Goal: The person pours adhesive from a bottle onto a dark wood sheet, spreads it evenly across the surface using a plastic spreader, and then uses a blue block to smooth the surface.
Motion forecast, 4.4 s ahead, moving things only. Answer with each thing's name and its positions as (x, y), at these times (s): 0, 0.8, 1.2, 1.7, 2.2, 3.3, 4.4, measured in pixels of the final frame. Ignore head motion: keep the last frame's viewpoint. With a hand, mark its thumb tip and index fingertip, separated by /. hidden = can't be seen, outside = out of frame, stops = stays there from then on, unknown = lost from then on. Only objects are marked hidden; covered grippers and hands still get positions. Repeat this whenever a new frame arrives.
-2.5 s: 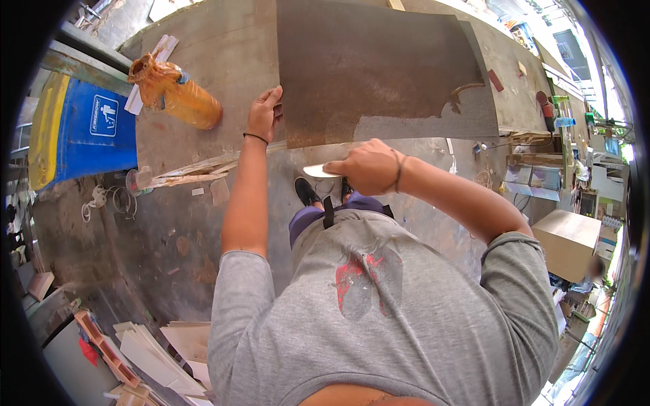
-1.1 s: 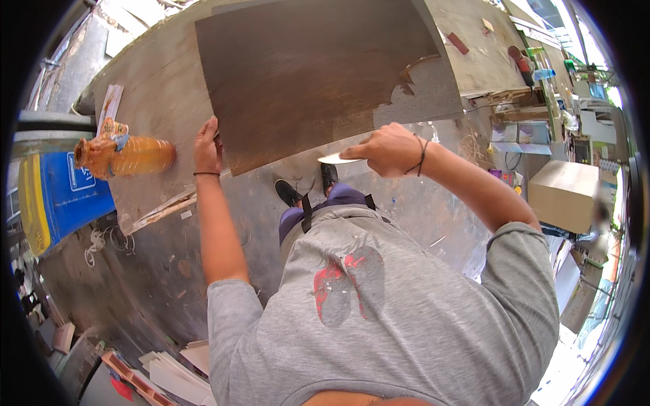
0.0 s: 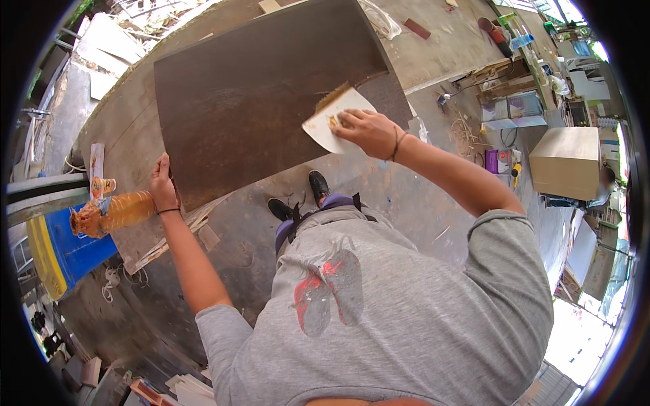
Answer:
white plastic spreader: (337, 119) (316, 111) (315, 110) (298, 134) (306, 126) (379, 94) (362, 108)
glue-coated dark wood sheet: (274, 101) (275, 105) (275, 105) (275, 105) (304, 106) (313, 92) (346, 96)
left hand: (164, 158)/(167, 154) (150, 193)/(155, 191) (373, 170)/(375, 181) (384, 123)/(398, 133) (380, 123)/(385, 128) (382, 122)/(390, 125) (392, 113)/(395, 114)
right hand: (353, 130)/(336, 124) (339, 111)/(315, 123) (337, 107)/(316, 120) (320, 108)/(306, 124) (318, 97)/(304, 121) (400, 69)/(380, 85) (378, 89)/(366, 113)

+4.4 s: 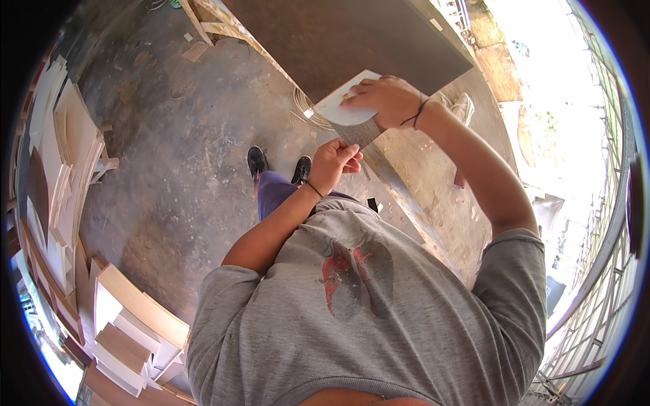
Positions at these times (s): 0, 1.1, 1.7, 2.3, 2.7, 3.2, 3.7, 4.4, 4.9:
white plastic spreader: (347, 100) (378, 126) (358, 62) (352, 122) (375, 157) (433, 108) outside outside outside
glue-coated dark wood sheet: (350, 51) (348, 49) (347, 44) (349, 51) (350, 50) (335, 37) (332, 36) (332, 36) (337, 22)
left hand: (355, 146)/(355, 152) (272, 113)/(280, 111) (291, 80)/(294, 85) (290, 79)/(293, 82) (289, 78)/(292, 81) (286, 83)/(289, 87) (254, 55)/(263, 58) outside outside/(227, 1)
right hand: (376, 114)/(343, 108) (410, 144)/(366, 115) (381, 78)/(366, 67) (380, 131)/(352, 129) (401, 166)/(375, 163) (453, 140)/(439, 112) outside outside outside

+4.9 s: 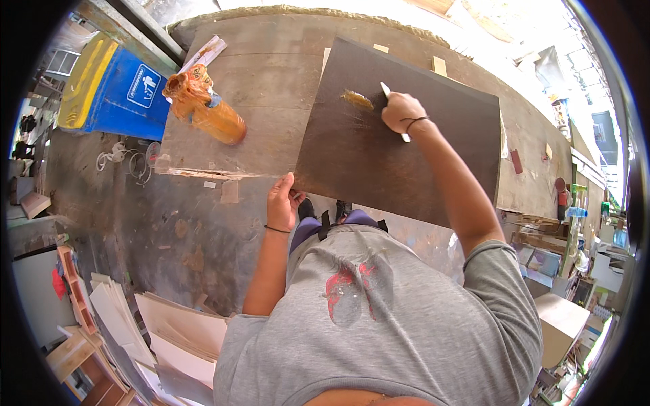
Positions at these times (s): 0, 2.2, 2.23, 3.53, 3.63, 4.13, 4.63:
white plastic spreader: (391, 101) (225, 64) (228, 63) (513, 200) (507, 205) (495, 205) (507, 202)
plastic bottle of orange adhesive: (206, 108) (220, 96) (220, 96) (209, 115) stops
glue-coated dark wood sheet: (401, 137) (356, 156) (356, 156) (429, 153) (434, 156) (445, 164) (444, 164)
left hand: (289, 175)/(294, 175) (234, 109)/(191, 103) (234, 109)/(191, 102) (312, 116)/(305, 130) (314, 110)/(304, 128) (341, 85)/(343, 100) (369, 95)/(378, 95)
right hand: (388, 108)/(389, 105) (264, 61)/(229, 59) (269, 61)/(233, 59) (530, 214)/(523, 200) (523, 218)/(516, 205) (505, 213)/(500, 199) (515, 215)/(509, 201)

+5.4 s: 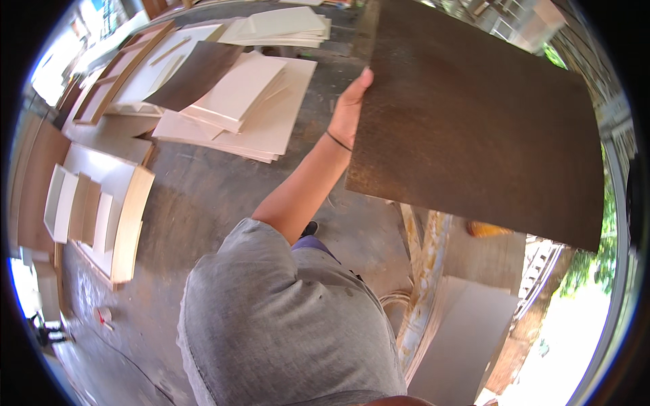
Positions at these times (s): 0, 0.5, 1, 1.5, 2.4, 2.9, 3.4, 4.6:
white plastic spreader: (462, 363) (522, 249) (511, 248) (500, 247) (487, 285) (490, 260) (488, 260) (478, 274)
glue-coated dark wood sheet: (477, 127) (252, 61) (256, 89) (277, 87) stops
blue block with reddish-brown face: outside outside outside outside outside outside outside (461, 319)
left hand: (366, 72)/(399, 76) (225, 102)/(231, 94) (237, 137)/(240, 134) (234, 141)/(247, 144) (468, 287)/(469, 287) (477, 262)/(471, 256) (474, 264)/(471, 265) (465, 271)/(462, 274)
right hand: outside/(499, 403) (526, 265)/(532, 245) unknown

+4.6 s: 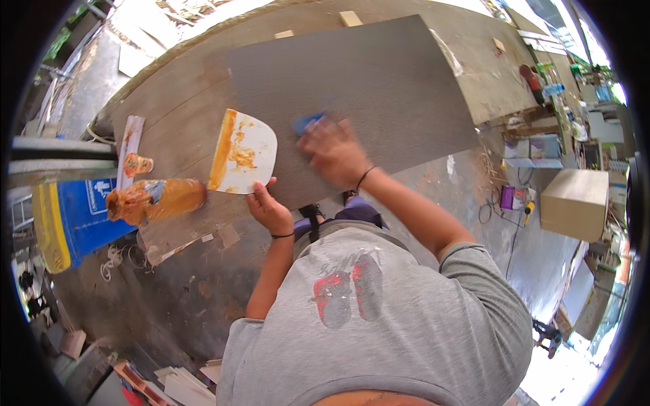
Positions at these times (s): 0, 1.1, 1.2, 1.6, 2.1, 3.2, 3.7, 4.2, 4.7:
white plastic spreader: (243, 153) (225, 173) (226, 175) (269, 144) (267, 106) (265, 98) (264, 83) (393, 80) (462, 66)
blue block with reddish-brown face: (310, 124) (361, 29) (300, 76) (296, 96) (345, 35) (508, 135) (487, 80) (487, 80) hidden
left hand: (254, 184)/(258, 176) (244, 198)/(244, 193) (246, 197)/(243, 193) (276, 161)/(270, 151) (273, 137)/(272, 131) (264, 131)/(264, 122) (267, 117)/(277, 110) (378, 129)/(382, 128) (173, 176)/(140, 206)
right hand: (331, 145)/(325, 125) (346, 54)/(348, 37) (312, 106)/(305, 83) (302, 131)/(287, 108) (337, 64)/(336, 45) (496, 127)/(499, 125) (499, 76)/(503, 73) (419, 94)/(401, 87) (481, 81)/(469, 68)

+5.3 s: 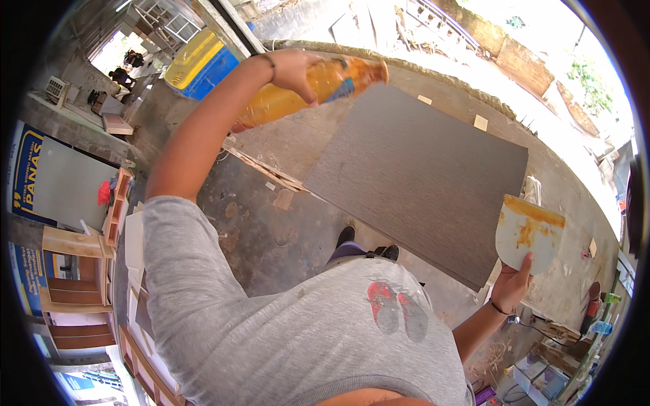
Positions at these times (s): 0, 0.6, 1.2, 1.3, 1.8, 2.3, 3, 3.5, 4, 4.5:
white plastic spreader: (529, 233) (527, 265) (530, 270) (529, 269) (527, 271) (527, 272) (531, 269) (498, 135) (466, 150) (500, 210)
plastic bottle of orange adhesive: (305, 89) (337, 76) (352, 67) (354, 64) (359, 62) (365, 60) (380, 66) (361, 84) (308, 61) (277, 107)
left hand: (308, 103)/(320, 61) (337, 103)/(360, 80) (348, 92)/(371, 78) (349, 91)/(373, 78) (357, 83)/(378, 77) (368, 77)/(382, 75) (376, 80)/(405, 65) (346, 103)/(353, 57) (316, 81)/(309, 48) (292, 110)/(266, 104)
right hand: (531, 254)/(537, 243) (525, 283)/(530, 272) (525, 287)/(534, 277) (525, 286)/(532, 276) (524, 288)/(530, 278) (524, 287)/(531, 279) (527, 284)/(534, 275) (497, 163)/(502, 136) (474, 171)/(471, 154) (518, 220)/(515, 214)

